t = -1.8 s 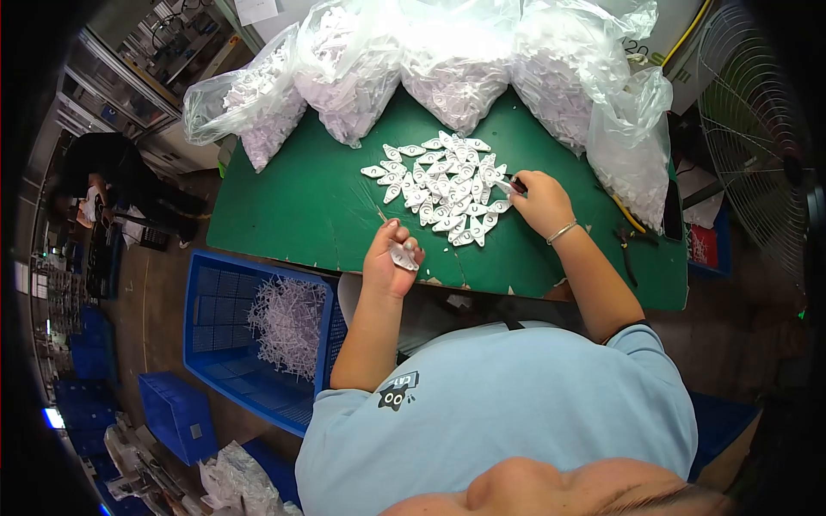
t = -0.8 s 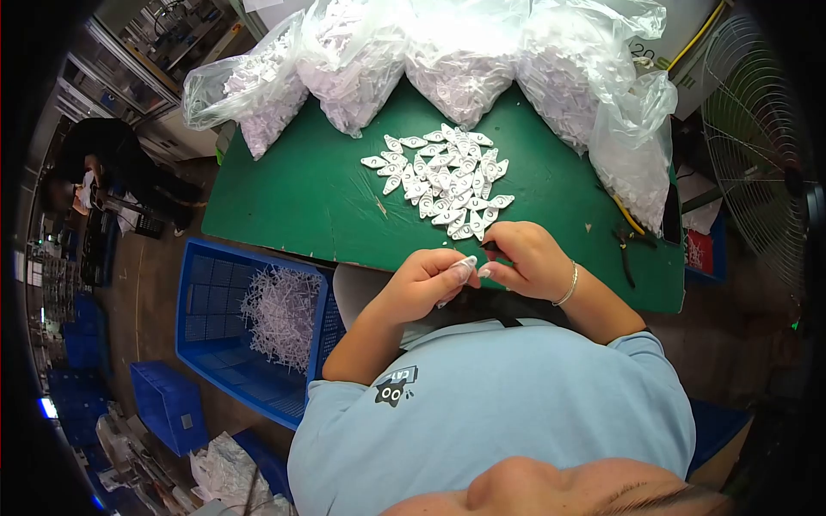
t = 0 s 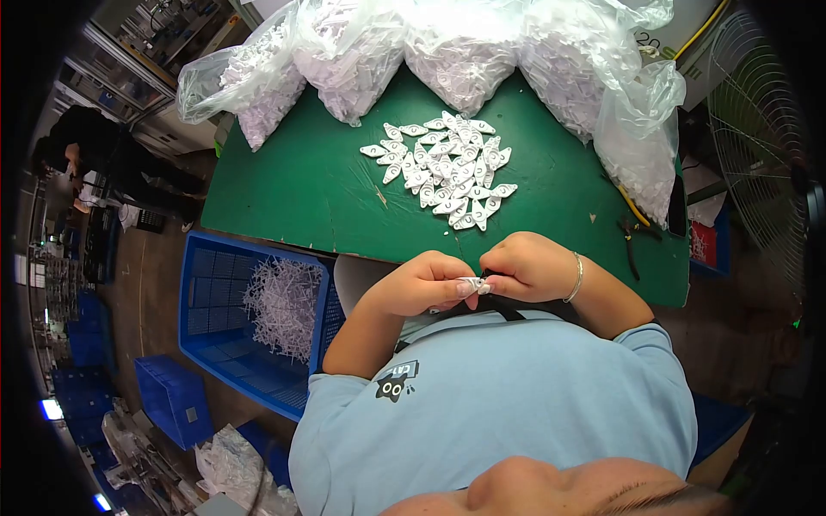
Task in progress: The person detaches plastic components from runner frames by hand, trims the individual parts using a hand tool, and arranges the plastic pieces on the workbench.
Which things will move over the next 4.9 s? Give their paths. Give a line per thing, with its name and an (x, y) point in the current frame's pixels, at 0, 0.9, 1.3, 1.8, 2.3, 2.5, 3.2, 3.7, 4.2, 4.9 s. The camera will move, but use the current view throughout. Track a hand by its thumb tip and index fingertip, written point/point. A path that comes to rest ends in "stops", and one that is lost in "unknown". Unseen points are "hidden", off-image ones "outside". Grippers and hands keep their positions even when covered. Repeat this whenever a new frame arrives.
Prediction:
slim black trimming knife: (488, 259) (488, 266) (477, 266) (462, 265) (460, 269) (463, 271) (476, 258) (508, 234) (548, 220) (546, 221)
handful of white plastic pieces: (440, 304) (439, 307) (411, 298) (414, 314) (415, 319) (415, 320) (394, 296) (373, 273) (391, 166) hidden
white diamond-shaped plastic piece: (474, 285) (470, 272) (430, 258) (443, 278) (445, 282) (449, 283) (405, 257) (371, 242) (394, 145) hidden
left hand: (471, 285)/(472, 304) (469, 273)/(474, 292) (431, 257)/(445, 273) (440, 280)/(452, 295) (444, 283)/(452, 301) (447, 284)/(453, 303) (406, 258)/(425, 249) (364, 233)/(379, 219) (403, 112)/(407, 110) outside
right hand: (487, 285)/(503, 276) (487, 279)/(504, 273) (487, 272)/(511, 262) (462, 281)/(476, 264) (462, 283)/(477, 269) (462, 287)/(479, 272) (469, 283)/(500, 265) (497, 254)/(522, 250) (540, 230)/(555, 231) (539, 226)/(554, 228)

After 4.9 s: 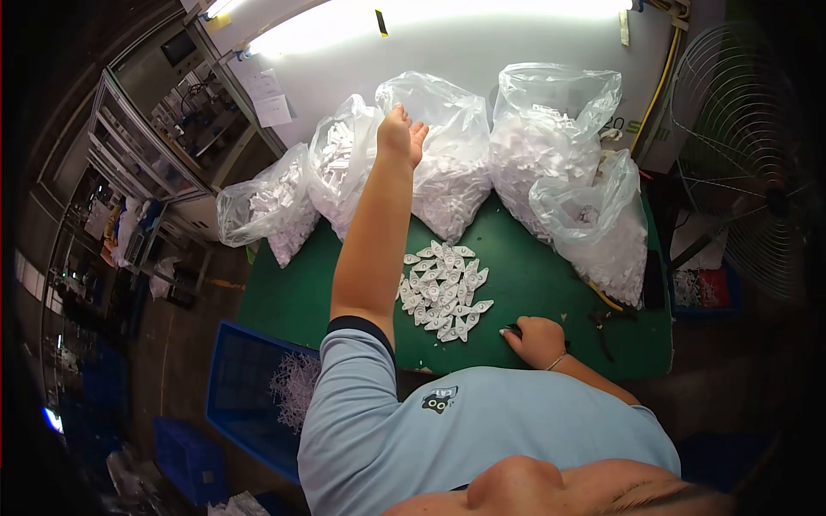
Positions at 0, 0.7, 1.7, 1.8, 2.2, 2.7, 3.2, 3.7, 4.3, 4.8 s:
slim black trimming knife: (514, 329) (487, 320) (471, 322) (469, 322) (461, 323) (452, 331) (456, 335) (456, 338) (456, 346) (458, 340)
white diamond-shaped plastic piece: hidden hidden (423, 321) (425, 320) (416, 328) (423, 337) (427, 342) (429, 344) (424, 341) (351, 323)
left hand: (395, 111)/(400, 115) (397, 265)/(382, 256) (432, 314)/(429, 314) (429, 314)/(428, 315) (422, 320)/(419, 318) (423, 332)/(420, 327) (427, 338)/(426, 332) (428, 340)/(428, 334) (424, 336)/(427, 326) (340, 306)/(338, 292)
right hand: (507, 334)/(522, 333) (484, 329)/(502, 326) (448, 323)/(449, 322) (445, 326)/(447, 326) (447, 337)/(451, 327) (443, 343)/(457, 335) (446, 347)/(462, 340) (447, 348)/(461, 343) (447, 352)/(465, 348) (447, 350)/(472, 347)

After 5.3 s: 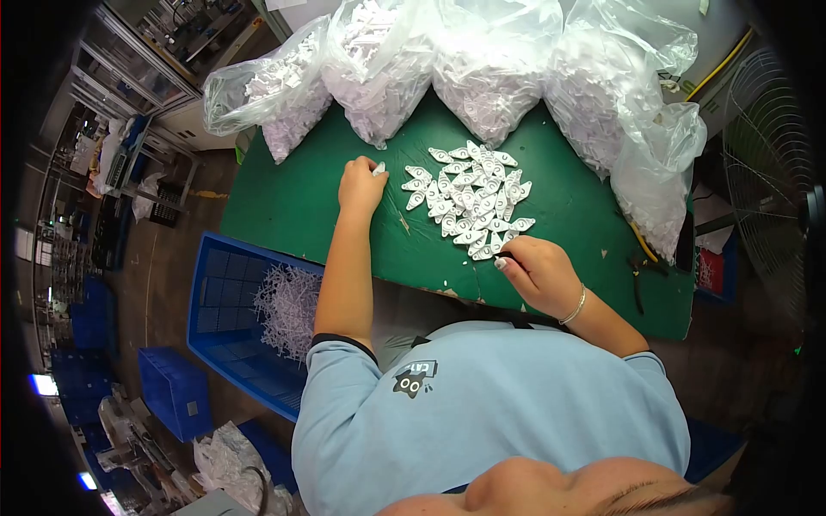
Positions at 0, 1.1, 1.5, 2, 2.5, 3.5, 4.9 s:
slim black trimming knife: (503, 255) (514, 252) (507, 263) (509, 268) (512, 279) (535, 218) (524, 274)
white diamond-shaped plastic piece: hidden (470, 270) (487, 286) (491, 292) (479, 283) hidden hidden
white diamond-shaped plastic piece: (378, 169) (453, 250) (481, 270) (486, 275) (476, 265) hidden hidden
white diamond-shaped plastic piece: (521, 224) (521, 224) (521, 224) (521, 224) (521, 224) (525, 229) (502, 276)
left hand: (383, 172)/(371, 169) (455, 251)/(468, 243) (474, 268)/(482, 250) (478, 273)/(488, 258) (465, 261)/(473, 242) (470, 234)/(472, 227) (503, 272)/(497, 282)
right hand: (503, 261)/(507, 259) (507, 269)/(523, 267) (505, 279)/(516, 280) (509, 283)/(519, 285) (513, 294)/(524, 295) (535, 236)/(540, 223) (524, 285)/(536, 286)

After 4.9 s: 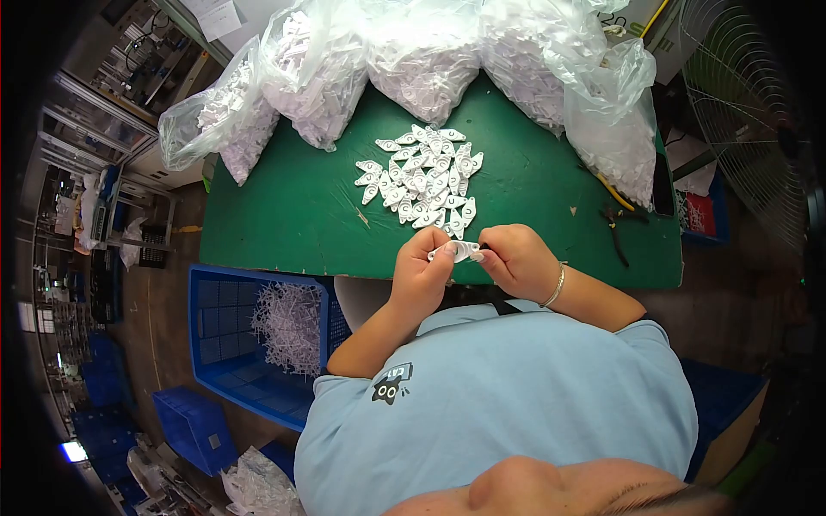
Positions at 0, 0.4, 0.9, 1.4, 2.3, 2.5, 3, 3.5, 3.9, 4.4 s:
slim black trimming knife: (484, 245) (491, 252) (532, 173) (512, 148) stops
white diamond-shaped plastic piece: hidden (407, 253) (362, 266) (415, 213) (728, 330) (750, 341) (774, 309) (746, 354) (708, 372) (548, 292)
white diamond-shaped plastic piece: hidden (410, 250) (356, 261) (415, 205) (730, 328) (751, 339) (775, 307) (747, 351) (709, 369) (547, 283)
white diamond-shaped plastic piece: (456, 250) (419, 228) (349, 255) (424, 192) (749, 333) (768, 346) (789, 311) (764, 356) (732, 378) (579, 287)
left hand: (451, 245)/(448, 257) (406, 229)/(401, 238) (346, 243)/(351, 229) (417, 169)/(421, 177) (746, 344)/(739, 353) (756, 328)/(756, 337) (778, 306)/(775, 299) (754, 342)/(751, 335) (718, 357)/(715, 342) (553, 282)/(544, 258)
right hand: (476, 255)/(492, 254) (482, 270)/(502, 259) (520, 196)/(536, 173) (582, 218)/(584, 204) (652, 459)/(646, 461) (702, 433)/(695, 435) (757, 393)/(751, 394) (721, 408)/(717, 407) (711, 387)/(709, 385) (673, 347)/(672, 344)

